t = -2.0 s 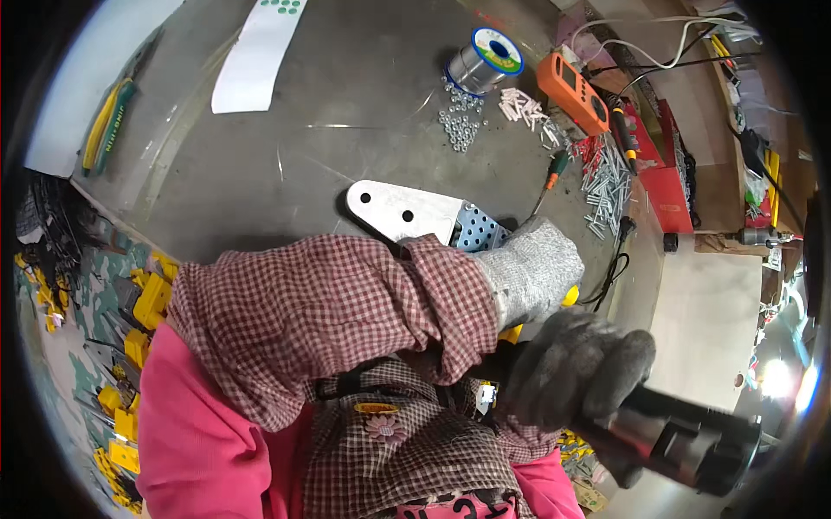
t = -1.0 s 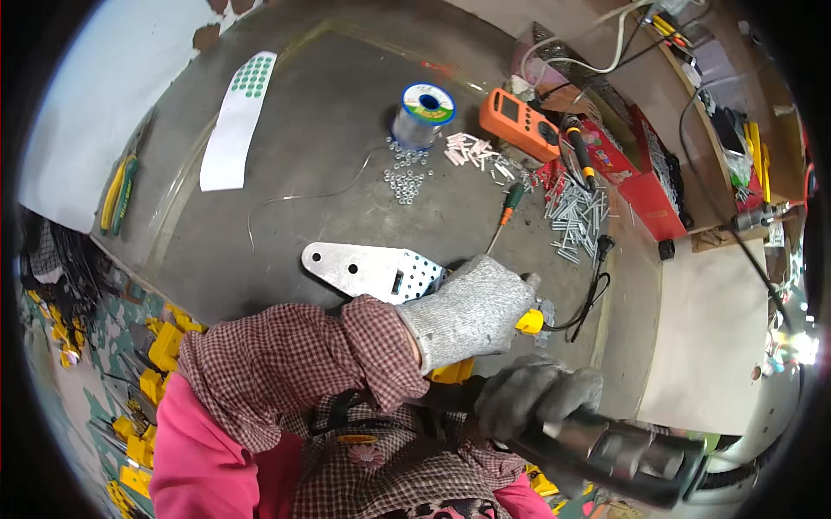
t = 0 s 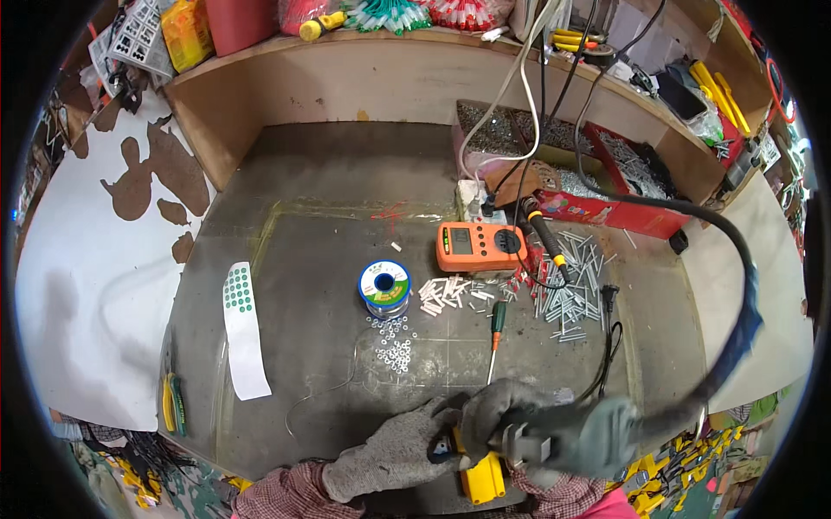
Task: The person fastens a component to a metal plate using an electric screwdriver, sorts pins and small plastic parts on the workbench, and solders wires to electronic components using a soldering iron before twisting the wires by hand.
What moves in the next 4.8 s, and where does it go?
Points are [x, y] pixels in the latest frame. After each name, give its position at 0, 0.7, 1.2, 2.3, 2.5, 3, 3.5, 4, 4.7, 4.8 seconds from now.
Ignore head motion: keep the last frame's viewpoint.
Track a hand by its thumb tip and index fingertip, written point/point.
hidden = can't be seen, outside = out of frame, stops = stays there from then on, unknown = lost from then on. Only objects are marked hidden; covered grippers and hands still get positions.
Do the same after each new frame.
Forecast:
dark green electric screwdriver: [558, 437] [615, 368] [602, 383] [590, 387] [592, 383] [590, 379] [600, 395] [601, 402] stops
yellow pipe welder with metal plate: [478, 465] [470, 423] [464, 428] [474, 434] [474, 433] [476, 433] [464, 422] stops
left hand: [471, 460]/[466, 416] [409, 324]/[406, 316] [419, 433]/[414, 427] [433, 443]/[432, 433] [433, 443]/[435, 427] [434, 443]/[437, 426] [372, 341]/[376, 326] [425, 461]/[418, 454] stops
right hand: [503, 437]/[483, 425] [657, 366]/[647, 317] [650, 363]/[640, 343] [648, 362]/[631, 354] [648, 360]/[630, 352] [649, 356]/[629, 337] [649, 384]/[637, 363] [655, 385]/[644, 366] [655, 388]/[642, 379] [653, 388]/[639, 381]

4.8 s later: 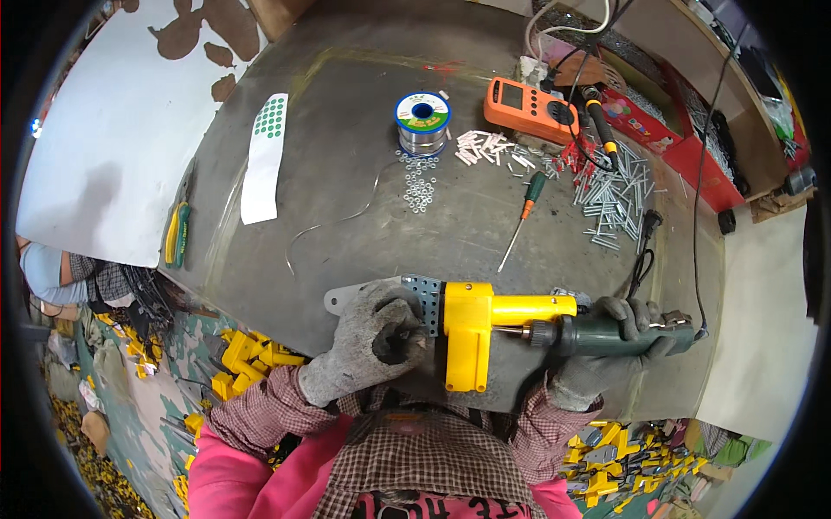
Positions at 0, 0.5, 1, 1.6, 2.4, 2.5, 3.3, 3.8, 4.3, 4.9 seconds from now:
dark green electric screwdriver: [613, 337] [609, 333] [605, 337] [605, 333] [620, 322] [623, 331] [681, 337] hidden hidden [686, 343]
yellow pipe welder with metal plate: [469, 313] [478, 311] [470, 316] [474, 311] [469, 307] [466, 311] [488, 351] [440, 299] [422, 291] [422, 291]
white sheet of green stickers: [264, 149] [264, 149] [264, 149] [264, 149] [264, 149] [264, 149] [264, 149] [264, 149] [288, 133] [314, 111]
left hand: [416, 342]/[409, 325] [431, 338]/[423, 322] [421, 348]/[431, 325] [421, 339]/[436, 320] [427, 337]/[431, 321] [426, 341]/[431, 324] [418, 366]/[429, 318] [374, 293]/[368, 265] [290, 153]/[262, 112] [314, 149]/[325, 137]
right hand: [674, 340]/[663, 324] [675, 338]/[660, 319] [669, 344]/[664, 313] [671, 342]/[663, 316] [665, 339]/[652, 319] [660, 341]/[644, 326] [675, 309]/[687, 291] [596, 89]/[595, 68] [569, 112]/[570, 104] [343, 152]/[334, 125]

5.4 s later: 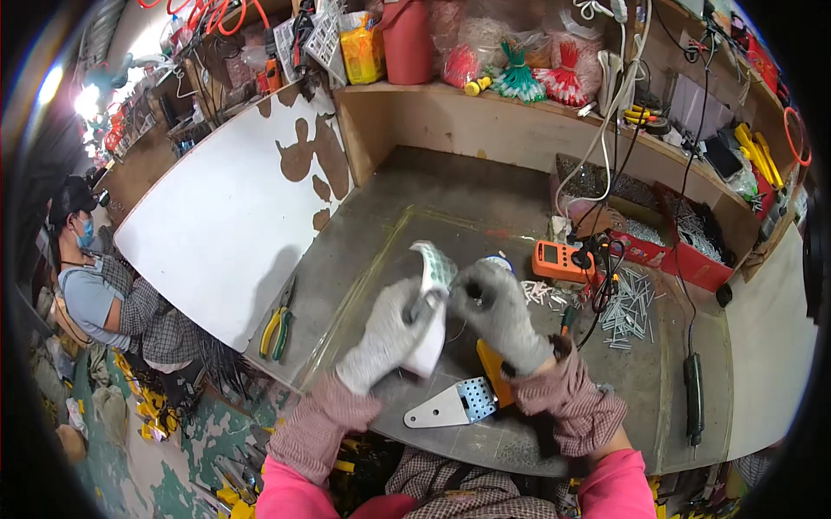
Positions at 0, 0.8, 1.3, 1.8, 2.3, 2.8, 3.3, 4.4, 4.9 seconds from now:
yellow pipe welder with metal plate: [496, 387] [503, 364] [513, 349] [224, 497] hidden hidden hidden hidden hidden
white sheet of green stickers: [434, 288] [366, 299] [366, 299] [366, 299] [361, 298] [424, 299] [560, 352] [724, 159] [710, 161]
left hand: [425, 298]/[416, 287] [523, 409]/[532, 365] [537, 363]/[534, 354] [281, 505]/[268, 486] [237, 512]/[231, 497] [402, 303]/[384, 261] [507, 335]/[522, 318] [499, 359]/[503, 353] [317, 296]/[296, 268]
right hand: [457, 297]/[459, 286] [580, 257]/[570, 246] [572, 243]/[577, 239] outside/[438, 513] [379, 300]/[358, 298] [409, 295]/[402, 287] [540, 326]/[528, 334] [741, 141]/[749, 144] [696, 191]/[694, 182]

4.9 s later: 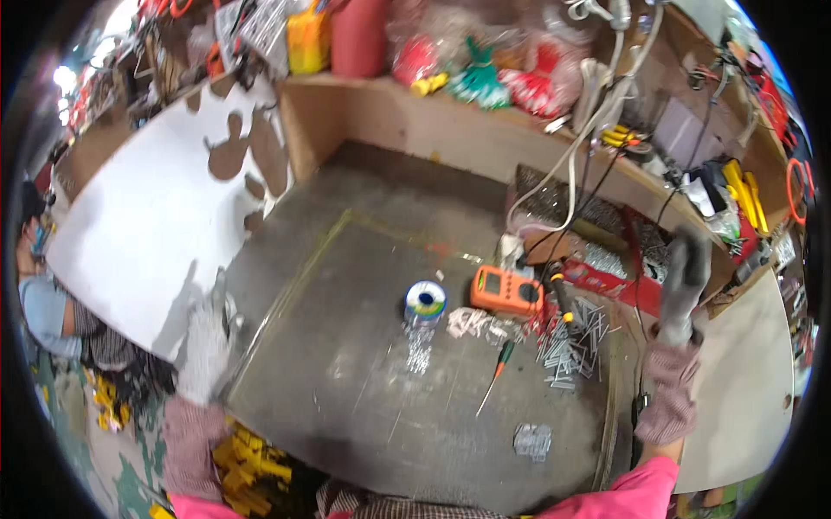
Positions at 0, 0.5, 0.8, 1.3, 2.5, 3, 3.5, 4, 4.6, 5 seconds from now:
blue spool of solder wire: [425, 305] [413, 310] [381, 290] [382, 303] stops
bunch of small metal nuts: [418, 350] [418, 350] [418, 350] [397, 339] [380, 380] [393, 391] [409, 432] hidden hidden hidden
left hand: [247, 320]/[227, 287] [399, 349]/[388, 338] [336, 337]/[332, 321] [386, 346]/[398, 308] [363, 386]/[369, 369] [374, 443]/[375, 414] [426, 501]/[443, 517] outside [393, 405]/[409, 413] [492, 147]/[487, 148]
right hand: [675, 243]/[674, 234] [409, 316]/[410, 284] [390, 285]/[392, 264] [402, 353]/[405, 329] [399, 385]/[387, 366] [397, 385]/[388, 370] [417, 435]/[407, 419] [430, 482]/[450, 471] [455, 452]/[447, 437] [445, 461]/[441, 442]

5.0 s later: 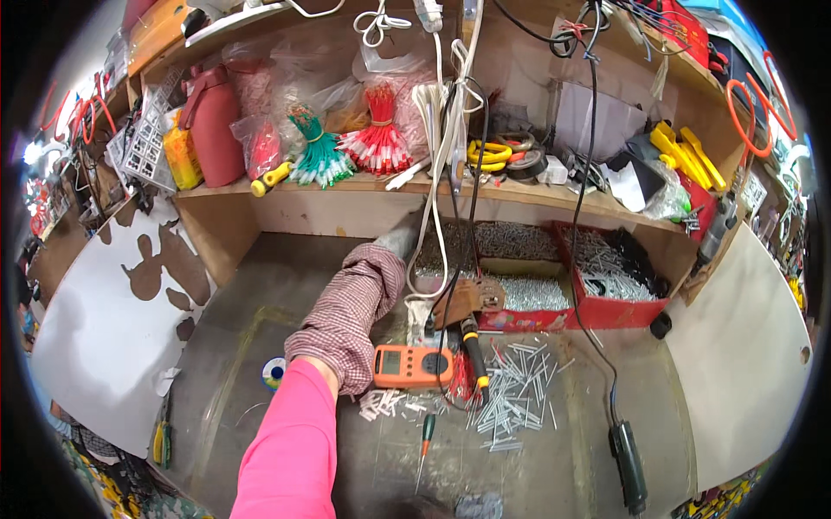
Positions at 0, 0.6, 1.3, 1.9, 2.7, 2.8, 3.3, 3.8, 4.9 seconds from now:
bunch of small white sleeves: [380, 404] [380, 404] [380, 404] [380, 404] [380, 404] [380, 404] [432, 395] [432, 395] [392, 405]
left hand: [422, 211]/[420, 213] [396, 354]/[392, 335] [383, 382]/[382, 373] [291, 71]/[284, 62] [339, 361]/[341, 321] [362, 418]/[364, 379] [427, 403]/[432, 378] [421, 394]/[430, 370] [401, 389]/[415, 377]
right hand: outside/[396, 504] [427, 494]/[431, 471] [351, 499]/[344, 489] [334, 498]/[330, 490] [331, 502]/[325, 493] [335, 502]/[332, 496] [456, 397]/[463, 386] [443, 412]/[454, 404] [412, 425]/[414, 415]

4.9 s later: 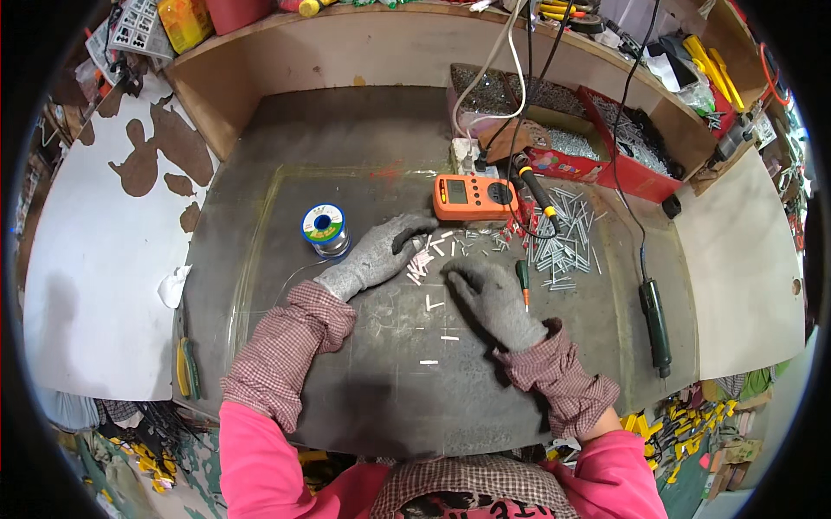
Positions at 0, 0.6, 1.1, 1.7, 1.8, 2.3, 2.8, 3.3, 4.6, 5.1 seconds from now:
bunch of small white sleeves: [425, 259] [424, 266] [418, 276] [413, 274] [415, 272] [424, 289] [428, 298] [424, 286] hidden hidden
left hand: [423, 241]/[432, 225] [434, 262]/[444, 236] [421, 280]/[429, 254] [397, 261]/[409, 241] [394, 260]/[405, 238] [431, 301]/[430, 265] [445, 295]/[440, 270] [427, 285]/[434, 261] [462, 454]/[475, 438] [414, 454]/[427, 444]
right hand: [449, 281]/[447, 268] [489, 273]/[497, 269] [483, 305]/[478, 297] [461, 281]/[454, 270] [447, 266]/[445, 257] [359, 53]/[361, 53] unknown

